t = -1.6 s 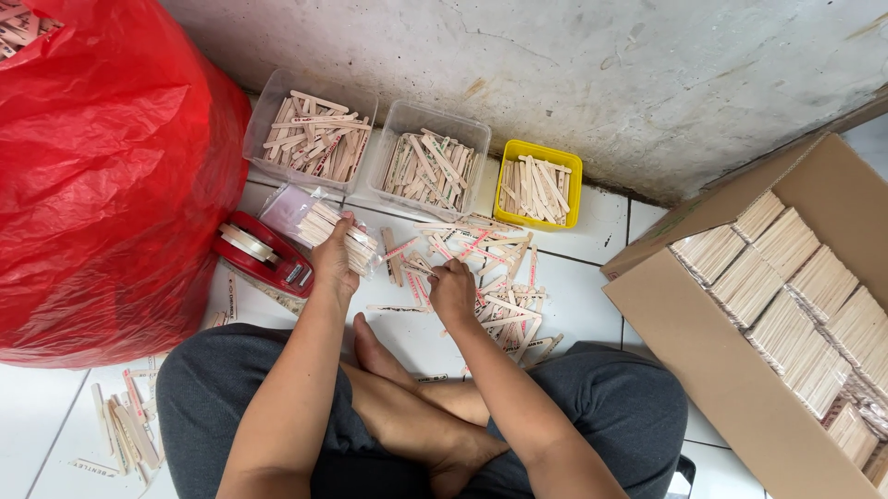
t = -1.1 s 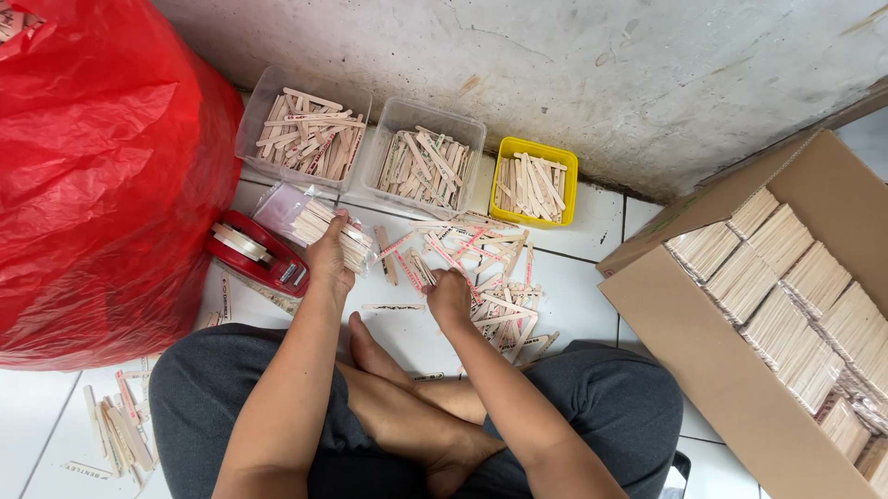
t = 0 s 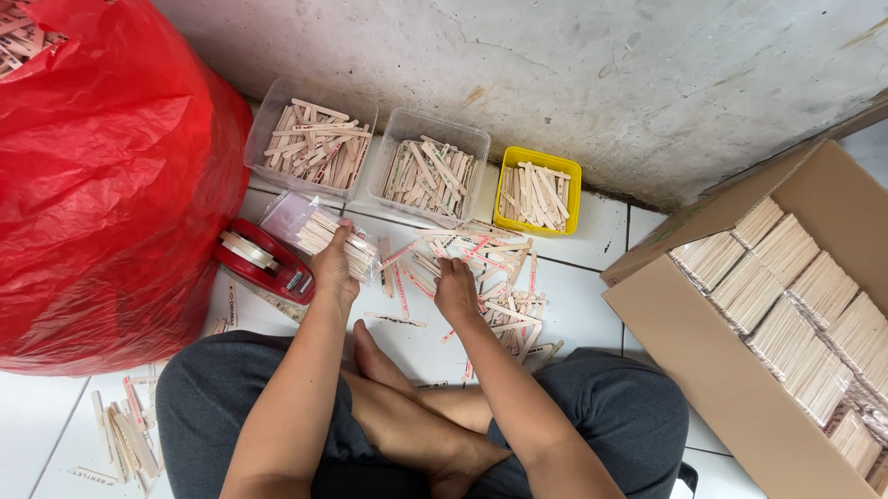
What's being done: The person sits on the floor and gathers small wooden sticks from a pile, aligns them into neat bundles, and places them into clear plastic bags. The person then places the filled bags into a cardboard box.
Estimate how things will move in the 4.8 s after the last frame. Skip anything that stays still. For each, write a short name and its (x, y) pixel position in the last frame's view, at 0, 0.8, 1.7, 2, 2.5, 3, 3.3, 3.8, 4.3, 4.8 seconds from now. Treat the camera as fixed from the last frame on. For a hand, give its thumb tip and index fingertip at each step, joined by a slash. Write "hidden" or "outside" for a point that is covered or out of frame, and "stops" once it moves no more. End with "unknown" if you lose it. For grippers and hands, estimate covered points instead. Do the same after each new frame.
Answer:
small bunch of wooden sticks: (436, 261) (437, 258) (440, 256) (436, 260) (443, 264) (460, 257) (452, 262) (444, 256) (442, 256) (439, 262)
right hand: (438, 278)/(439, 263) (434, 270)/(431, 259) (436, 278)/(431, 261) (434, 266)/(433, 256) (439, 266)/(434, 252) (483, 242)/(454, 265) (458, 245)/(448, 272) (456, 246)/(435, 263) (442, 247)/(431, 258) (437, 250)/(427, 261)

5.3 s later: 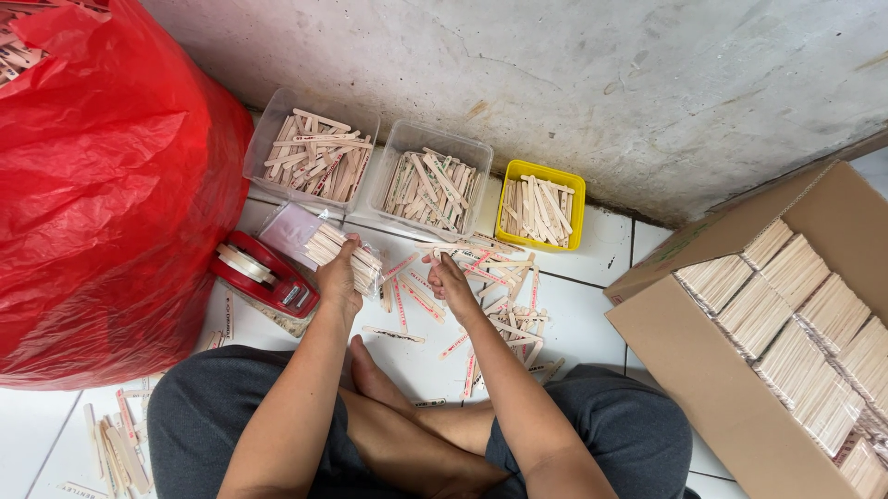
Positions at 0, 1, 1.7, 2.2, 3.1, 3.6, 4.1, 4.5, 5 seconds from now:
clear plastic bag of wooden sticks: (344, 258) (341, 257) (342, 257) (342, 257) (353, 254) (365, 255) (372, 256) (380, 257) (369, 256)
small bunch of wooden sticks: (437, 263) (441, 266) (435, 268) (445, 260) (403, 273) (407, 271) stops
left hand: (359, 237)/(353, 238) (357, 235)/(350, 240) (355, 237)/(349, 241) (356, 236)/(350, 239) (370, 234)/(363, 235) (386, 239)/(376, 232) (393, 245)/(383, 236) (418, 259)/(400, 240) (401, 256)/(387, 242)
right hand: (437, 257)/(424, 259) (437, 258)/(435, 263) (428, 266)/(426, 277) (440, 256)/(433, 259) (410, 280)/(404, 255) (414, 278)/(405, 249) (412, 275)/(415, 260) (416, 275)/(427, 272) (427, 298)/(419, 266)

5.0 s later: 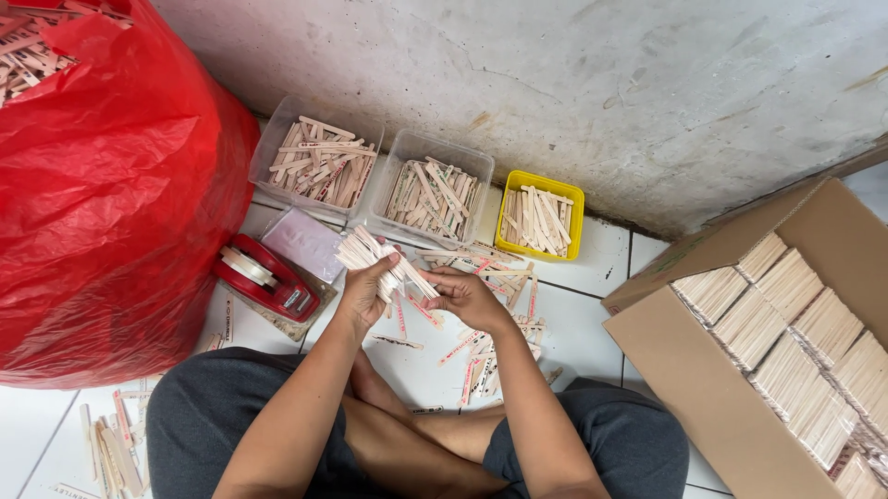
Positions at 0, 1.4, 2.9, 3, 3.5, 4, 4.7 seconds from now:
clear plastic bag of wooden sticks: (370, 261) (355, 258) (346, 257) (347, 256) (347, 256) (351, 259) (384, 254)
few wooden sticks: hidden hidden (410, 291) (398, 295) (413, 290) (428, 285) (425, 279)
left hand: (402, 261)/(388, 248) (356, 236)/(355, 245) (347, 233)/(340, 250) (349, 232)/(342, 248) (347, 232)/(346, 243) (350, 239)/(353, 245) (397, 250)/(387, 241)
right hand: (427, 303)/(419, 271) (435, 297)/(438, 286) (421, 296)/(420, 292) (410, 292)/(401, 285) (407, 285)/(403, 284) (433, 293)/(433, 287) (437, 297)/(429, 281)

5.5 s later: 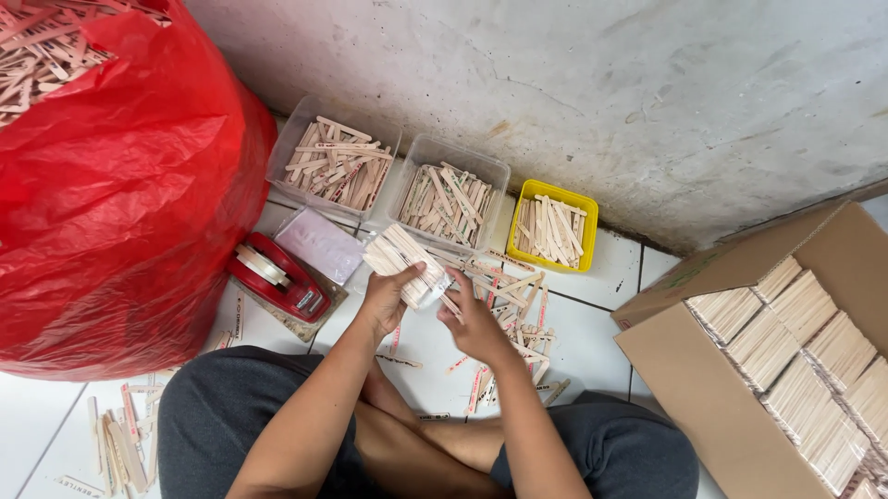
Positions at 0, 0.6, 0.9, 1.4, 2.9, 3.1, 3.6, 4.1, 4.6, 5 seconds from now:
clear plastic bag of wooden sticks: (407, 265) (419, 276) (417, 276) (403, 269) (372, 257) stops
few printed wooden sticks: hidden hidden hidden hidden hidden hidden hidden (357, 161) (353, 143) (353, 143)
left hand: (427, 266)/(416, 251) (444, 288)/(437, 271) (434, 276)/(432, 268) (421, 266)/(416, 259) (379, 245)/(372, 258) (374, 242)/(369, 256) stops
right hand: (442, 312)/(446, 268) (435, 318)/(454, 300) (432, 306)/(443, 290) (413, 319)/(443, 268) (366, 183)/(362, 183) (359, 180)/(358, 181) (377, 201)/(369, 192) (359, 168)/(358, 162) (350, 148)/(342, 153) (346, 160)/(344, 147)

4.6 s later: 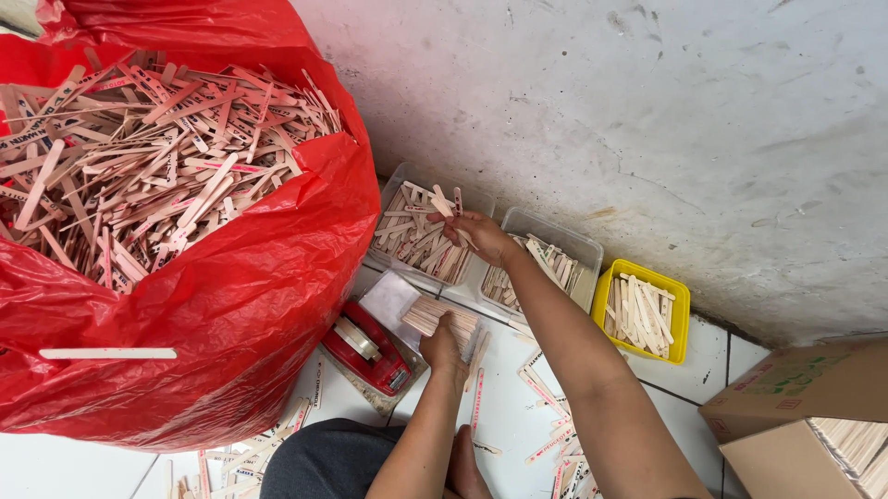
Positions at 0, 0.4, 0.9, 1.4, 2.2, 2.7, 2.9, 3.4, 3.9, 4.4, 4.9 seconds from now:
clear plastic bag of wooden sticks: (440, 320) (442, 322) (441, 322) (442, 324) (438, 319) (452, 326) (463, 335) (464, 334) (479, 328) (527, 308) (557, 328)
few printed wooden sticks: (450, 212) (446, 210) (440, 208) (458, 227) (476, 208) (542, 365) (548, 392) (551, 397) (558, 395) (605, 383) (639, 399)
left hand: (450, 311)/(440, 320) (451, 310)/(442, 319) (450, 311)/(440, 318) (450, 312)/(440, 319) (449, 305)/(438, 315) (462, 320)/(455, 310) (473, 340)/(464, 324) (480, 347)/(468, 323) (492, 338)/(481, 314) (556, 320)/(541, 294) (600, 347)/(566, 311)
right hand: (446, 217)/(438, 222) (438, 226)/(436, 212) (443, 221)/(440, 216) (443, 219)/(441, 205) (470, 208)/(457, 200) (543, 380)/(536, 365) (546, 405)/(537, 392) (554, 405)/(542, 396) (566, 397)/(557, 388) (615, 382)/(609, 375) (650, 398)/(637, 385)

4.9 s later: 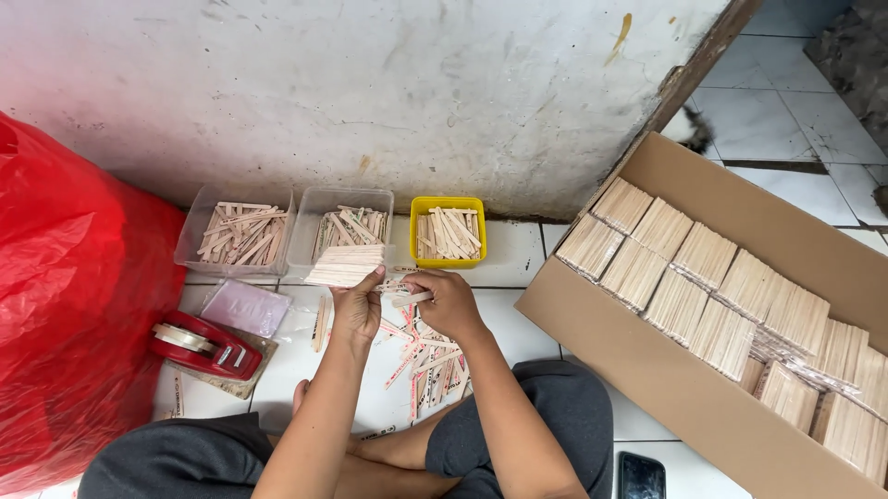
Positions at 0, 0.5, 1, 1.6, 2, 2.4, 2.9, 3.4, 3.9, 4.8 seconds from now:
clear plastic bag of wooden sticks: (347, 266) (339, 261) (325, 249) (327, 263) (329, 265) (331, 261) (340, 258) (337, 262) (345, 269) (379, 276)
few printed wooden sticks: (405, 290) (405, 294) (378, 306) (377, 307) (379, 306) (379, 302) (382, 297) (395, 298) (380, 298) hidden
left hand: (384, 267)/(354, 251) (372, 272)/(352, 259) (329, 263)/(332, 254) (341, 277)/(334, 262) (361, 284)/(339, 267) (346, 278)/(342, 267) (345, 285)/(346, 270) (365, 283)/(343, 265) (353, 281)/(344, 271) (380, 304)/(351, 266)
right hand: (412, 285)/(401, 280) (411, 288)/(398, 282) (385, 297)/(373, 294) (387, 298)/(375, 296) (392, 297)/(377, 294) (394, 298)/(386, 295) (394, 294)/(386, 297) (403, 289)/(394, 288) (402, 301)/(383, 298) (398, 288)/(402, 285)

